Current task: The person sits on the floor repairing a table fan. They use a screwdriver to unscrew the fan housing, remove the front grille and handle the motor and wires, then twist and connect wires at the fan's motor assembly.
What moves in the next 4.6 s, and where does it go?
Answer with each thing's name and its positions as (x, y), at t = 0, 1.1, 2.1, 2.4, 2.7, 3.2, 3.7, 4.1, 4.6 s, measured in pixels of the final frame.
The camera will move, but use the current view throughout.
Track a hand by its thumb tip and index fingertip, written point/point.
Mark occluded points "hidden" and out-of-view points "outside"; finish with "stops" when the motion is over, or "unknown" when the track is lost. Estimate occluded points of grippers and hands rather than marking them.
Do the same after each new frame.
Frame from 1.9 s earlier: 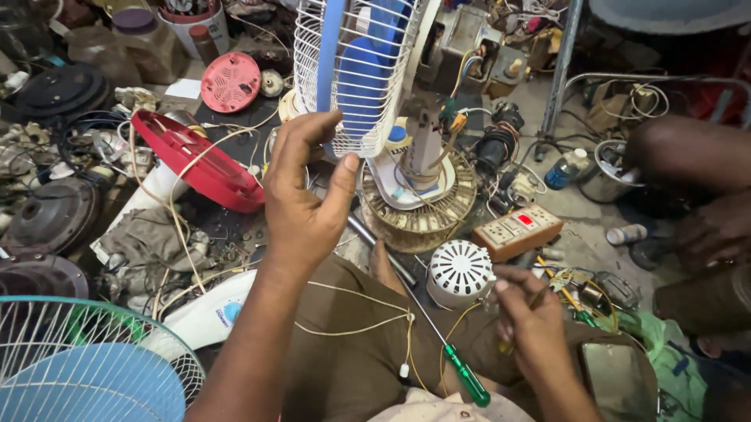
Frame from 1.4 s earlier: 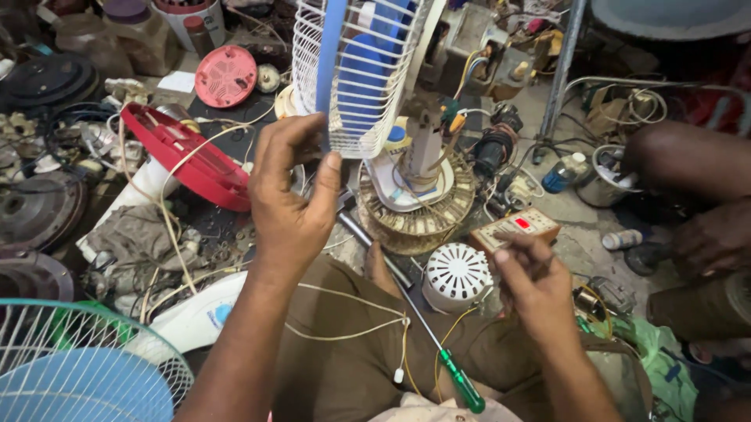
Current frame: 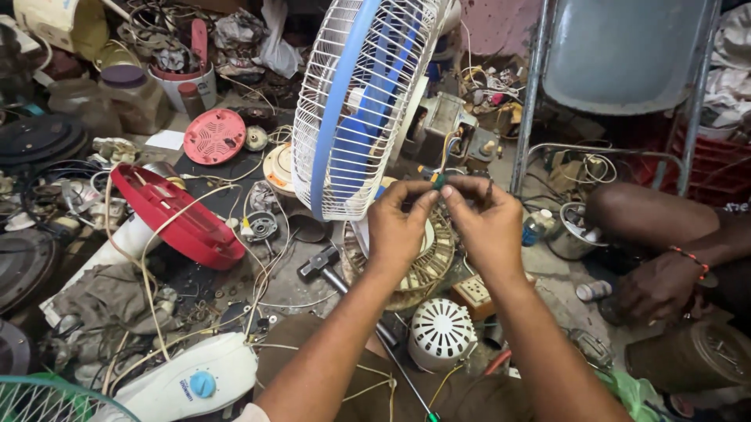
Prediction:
small yellow screwdriver: (488, 193) (475, 177) hidden hidden hidden hidden hidden hidden hidden
right hand: (448, 192)/(448, 186) (449, 168)/(447, 180) (449, 195)/(456, 193) (446, 199)/(448, 196) (449, 195)/(450, 192) (452, 191)/(453, 187) (449, 195)/(450, 189) (442, 201)/(445, 187) (442, 216)/(446, 195)

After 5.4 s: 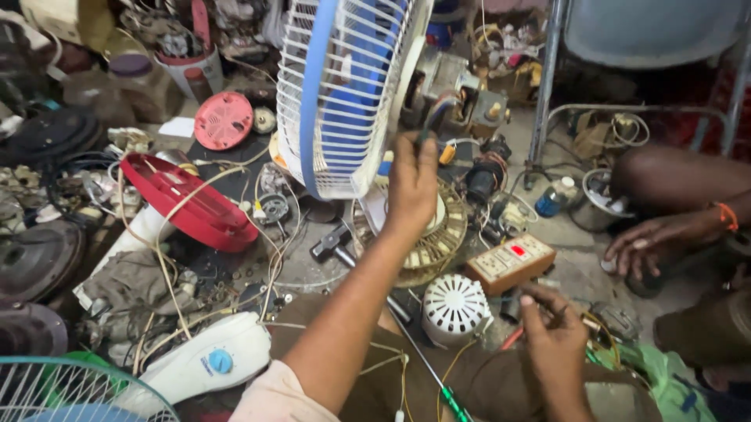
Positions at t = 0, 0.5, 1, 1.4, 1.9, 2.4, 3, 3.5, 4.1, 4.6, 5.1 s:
small yellow screwdriver: hidden hidden hidden hidden (499, 156) (489, 186) hidden hidden (476, 221) (542, 188) (506, 208)
bundle of colored wires with green tape: (429, 129) (440, 128) (433, 146) (444, 151) (450, 154) (456, 157) (456, 157) (461, 160) (460, 153) (452, 171) (452, 161)
left hand: (427, 143)/(429, 141) (435, 145)/(437, 159) (428, 168)/(425, 155) (437, 169)/(439, 167) (448, 176)/(443, 166) (455, 178)/(450, 168) (455, 177)/(456, 161) (459, 181)/(461, 162) (449, 178)/(453, 158) (447, 194)/(450, 173) (449, 179)/(450, 157)

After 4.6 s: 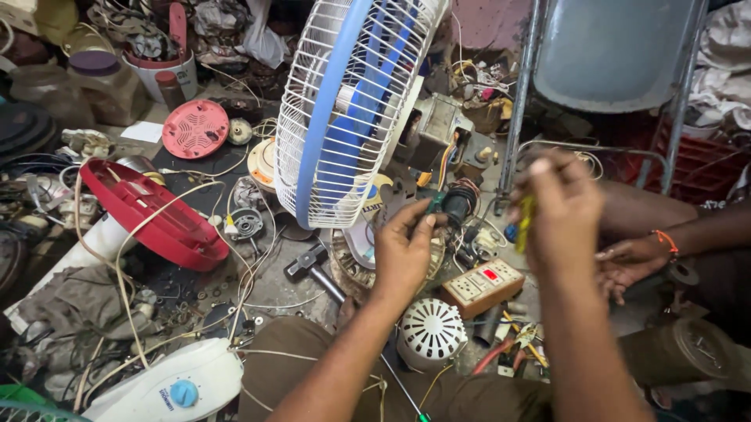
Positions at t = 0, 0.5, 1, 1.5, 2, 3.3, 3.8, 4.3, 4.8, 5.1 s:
small yellow screwdriver: (524, 220) (491, 237) (461, 252) (458, 249) hidden hidden (497, 241) (454, 219) (453, 204) (465, 230)
bundle of colored wires with green tape: (438, 198) (439, 189) (446, 184) (449, 176) (446, 173) (449, 173) (446, 175) (451, 179) stops
left hand: (432, 219)/(436, 200) (437, 206)/(438, 185) (441, 206)/(446, 185) (441, 190)/(449, 176) (439, 188)/(446, 172) (440, 187)/(447, 171) (436, 190)/(441, 173) (445, 194)/(447, 176) stops
right hand: (541, 164)/(536, 160) (444, 217)/(446, 205) (456, 203)/(453, 198) (456, 200)/(454, 197) (453, 190)/(453, 183) (458, 181)/(458, 177) (511, 196)/(493, 201) (448, 238)/(462, 206) (454, 212)/(456, 196) (465, 201)/(462, 191)

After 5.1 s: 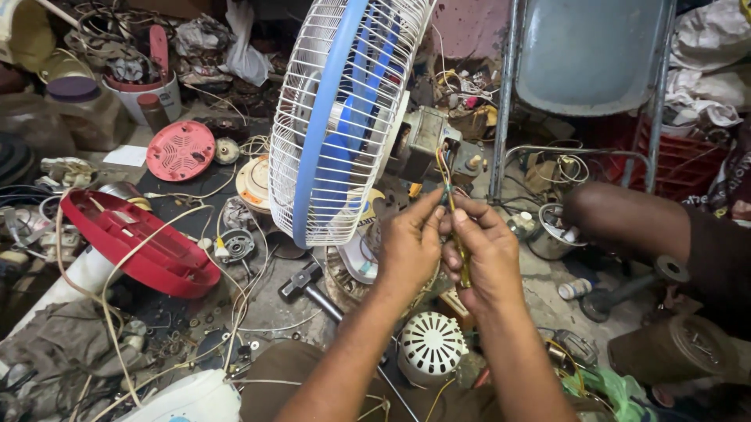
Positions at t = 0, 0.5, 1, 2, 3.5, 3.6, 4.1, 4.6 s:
small yellow screwdriver: (460, 244) (451, 227) (446, 208) hidden (477, 198) (478, 196) (466, 243) (487, 183)
left hand: (439, 208)/(442, 188) (432, 200)/(431, 182) (434, 205)/(435, 184) (432, 204)/(442, 182) (435, 182)/(430, 184) (434, 178)/(430, 180) (439, 193)/(439, 192) (436, 186)/(442, 188)
right hand: (458, 214)/(454, 204) (454, 236)/(446, 209) (446, 215)/(447, 193) (475, 213)/(453, 175) (445, 197)/(445, 194) (445, 196)/(446, 193) (451, 198)/(452, 190) (457, 196)/(452, 184)

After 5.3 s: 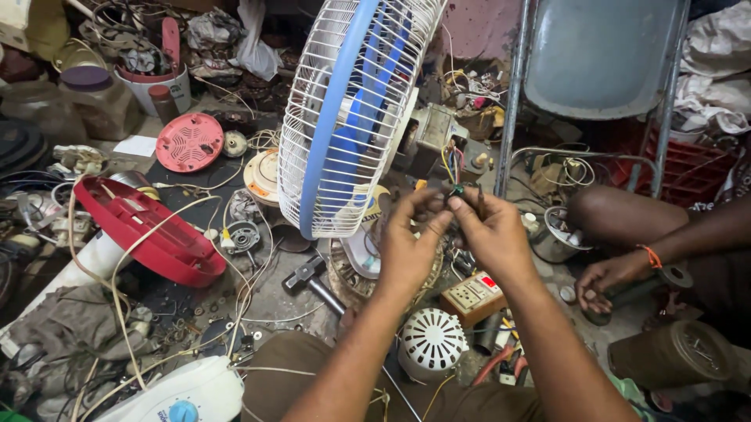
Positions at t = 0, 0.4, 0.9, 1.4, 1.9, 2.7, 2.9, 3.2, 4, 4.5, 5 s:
small yellow screwdriver: (481, 206) hidden hidden hidden hidden hidden hidden hidden hidden (476, 219) (471, 233)
bundle of colored wires with green tape: (456, 188) (446, 192) (452, 191) (460, 202) (455, 191) (467, 182) (463, 184) (458, 184) (447, 177) (446, 189) (449, 192)
left hand: (448, 212)/(437, 193) (429, 204)/(428, 198) (452, 206)/(446, 186) (456, 214)/(454, 198) (451, 204)/(449, 188) (453, 192)/(460, 176) (455, 194)/(459, 181) (451, 179)/(461, 178) (435, 164)/(447, 169) (436, 188)/(446, 186) (438, 196)/(442, 182)
right hand: (454, 204)/(448, 199) (468, 192)/(460, 185) (472, 233)/(466, 211) (479, 200)/(477, 189) (467, 227)/(469, 212) (467, 196)/(473, 204) (466, 199)/(467, 206) (460, 201)/(466, 204) (447, 193)/(460, 186) (461, 188)/(458, 192) (469, 189)/(464, 192)

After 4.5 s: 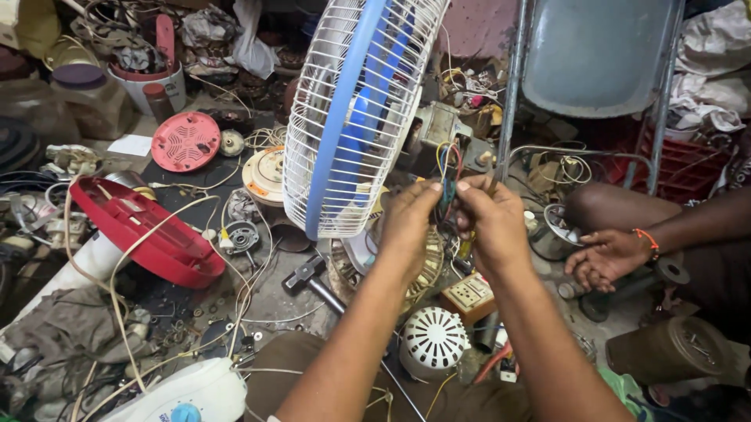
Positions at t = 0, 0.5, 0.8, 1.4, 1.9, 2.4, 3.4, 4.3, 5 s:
white and blue table fan: (365, 136) (365, 135) (365, 135) (365, 136) (359, 132) (356, 134) stops
small yellow screwdriver: (479, 217) (474, 232) (490, 213) (483, 218) (477, 222) (477, 224) (477, 228) (453, 275) hidden
left hand: (438, 186)/(448, 184) (441, 195)/(444, 180) (451, 214)/(437, 187) (433, 206)/(430, 186) (439, 207)/(440, 196) (425, 202)/(423, 190) (411, 201)/(431, 196) (423, 198)/(428, 197) (419, 192)/(411, 198)
right hand: (464, 186)/(460, 191) (471, 188)/(467, 191) (467, 186)/(469, 189) (454, 213)/(450, 215) (453, 203)/(452, 212) (446, 213)/(444, 221) (437, 223)/(443, 219) (452, 213)/(444, 216) (444, 212)/(446, 215)

